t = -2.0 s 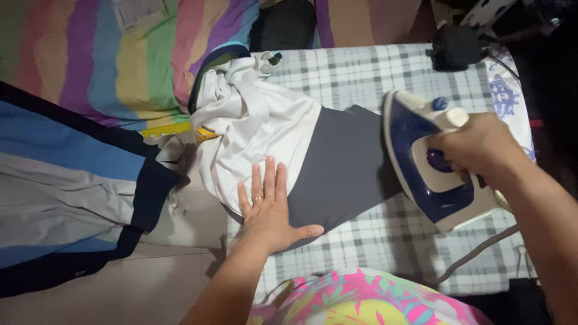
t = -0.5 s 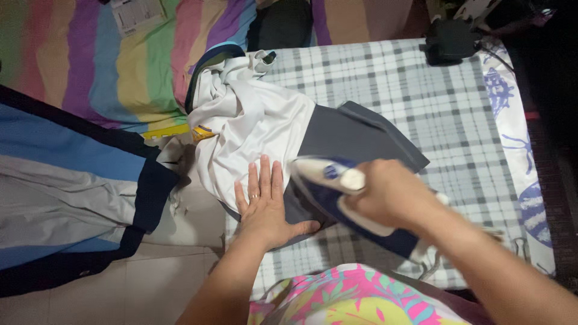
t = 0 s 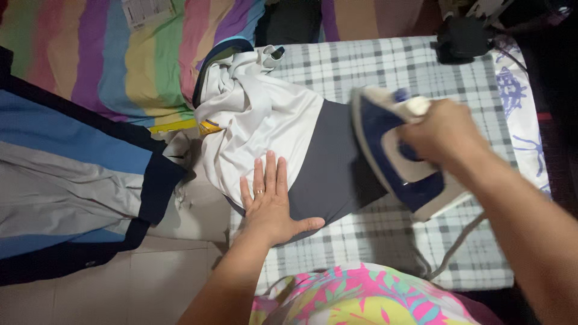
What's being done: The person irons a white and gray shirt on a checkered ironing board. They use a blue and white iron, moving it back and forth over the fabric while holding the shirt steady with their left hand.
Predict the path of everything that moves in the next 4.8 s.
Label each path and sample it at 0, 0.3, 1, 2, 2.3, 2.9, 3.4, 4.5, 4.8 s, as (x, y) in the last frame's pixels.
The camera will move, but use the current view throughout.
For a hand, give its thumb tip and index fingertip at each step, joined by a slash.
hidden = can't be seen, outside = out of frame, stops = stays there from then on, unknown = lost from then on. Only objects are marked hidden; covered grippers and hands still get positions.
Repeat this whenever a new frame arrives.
blue and white iron: (406, 153) (440, 164) (368, 167) (358, 196) (391, 151) (400, 187) (372, 159) (360, 180) (417, 142)
right hand: (403, 136)/(418, 138) (431, 148)/(450, 152) (365, 156)/(376, 145) (346, 182)/(353, 174) (385, 134)/(400, 129) (387, 180)/(406, 177) (369, 141)/(384, 135) (350, 164)/(365, 151) (414, 124)/(427, 131)

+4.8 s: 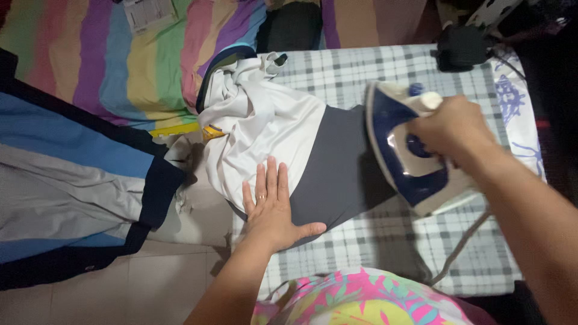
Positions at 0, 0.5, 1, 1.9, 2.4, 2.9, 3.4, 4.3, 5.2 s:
blue and white iron: (415, 149) (405, 194) (364, 173) (361, 208) (408, 150) (386, 201) (386, 157) (360, 192) (441, 197)
left hand: (324, 234)/(278, 164) (324, 231)/(278, 163) (323, 234)/(279, 163) (325, 232)/(276, 163) (324, 233)/(277, 164) (323, 232)/(279, 162) (323, 233)/(278, 163) (316, 217)/(289, 166) (307, 205)/(304, 187)
right hand: (413, 130)/(426, 138) (393, 190)/(408, 185) (361, 161)/(373, 150) (348, 206)/(355, 195) (404, 131)/(419, 136) (373, 193)/(384, 182) (384, 142)/(395, 137) (349, 186)/(362, 173) (431, 188)/(447, 187)

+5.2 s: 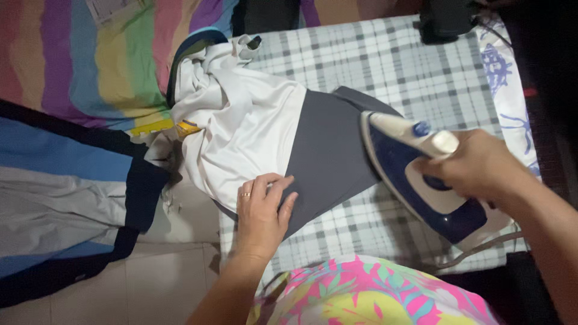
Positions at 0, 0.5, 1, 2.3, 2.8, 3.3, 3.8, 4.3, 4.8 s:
blue and white iron: (430, 179) (349, 161) (413, 153) (438, 156) (354, 187) (418, 136) (401, 201) (399, 145) (437, 166)
left hand: (294, 198)/(289, 179) (314, 211)/(279, 144) (286, 192)/(282, 174) (291, 193)/(274, 165) (303, 196)/(278, 156) (302, 201)/(278, 158) stops
right hand: (420, 170)/(436, 168) (341, 149)/(354, 137) (405, 141)/(424, 148) (432, 142)/(454, 151) (346, 183)/(358, 168) (410, 117)/(431, 129) (385, 191)/(401, 180) (396, 122)/(413, 121) (427, 154)/(440, 153)

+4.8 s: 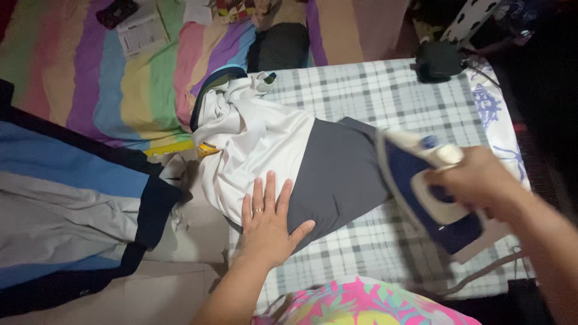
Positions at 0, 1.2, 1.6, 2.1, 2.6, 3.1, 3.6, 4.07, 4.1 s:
blue and white iron: (435, 191) (412, 207) (357, 184) (446, 173) (366, 201) (411, 156) (401, 208) (362, 175) (368, 170)
right hand: (425, 180)/(438, 180) (402, 197)/(414, 190) (350, 170)/(362, 160) (441, 157)/(459, 167) (354, 196)/(361, 184) (409, 139)/(424, 146) (387, 201)/(403, 196) (349, 159)/(367, 152) (355, 155)/(371, 149)

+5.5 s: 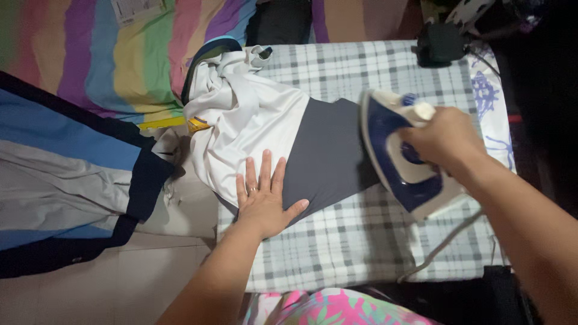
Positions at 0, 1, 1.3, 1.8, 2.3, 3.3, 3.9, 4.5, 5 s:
blue and white iron: (410, 153) (348, 174) (398, 151) (372, 161) (395, 142) (361, 149) (380, 169) (405, 140) (379, 179)
left hand: (305, 203)/(280, 158) (308, 205)/(279, 155) (310, 205)/(278, 149) (312, 209)/(275, 142) (312, 210)/(262, 144) stops
right hand: (404, 137)/(417, 138) (331, 169)/(343, 164) (394, 137)/(406, 131) (361, 156)/(374, 152) (394, 125)/(404, 128) (359, 139)/(369, 132) (372, 162)/(383, 155) (402, 120)/(411, 123) (368, 174)/(380, 168)

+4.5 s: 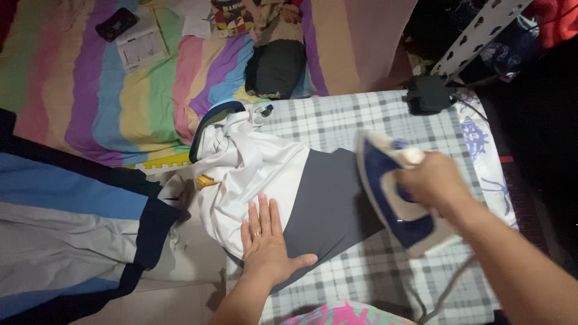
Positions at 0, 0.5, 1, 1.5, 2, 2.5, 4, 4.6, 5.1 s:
blue and white iron: (405, 193) (382, 233) (381, 193) (415, 222) (350, 216) (426, 201) (384, 232) (392, 184) (411, 222)
right hand: (399, 175)/(408, 175) (372, 229)/(382, 221) (377, 177)/(385, 175) (410, 217)/(416, 209) (338, 204)/(349, 195) (418, 190)/(438, 201) (378, 226)/(390, 217) (386, 167)/(397, 168) (403, 214)/(410, 205)

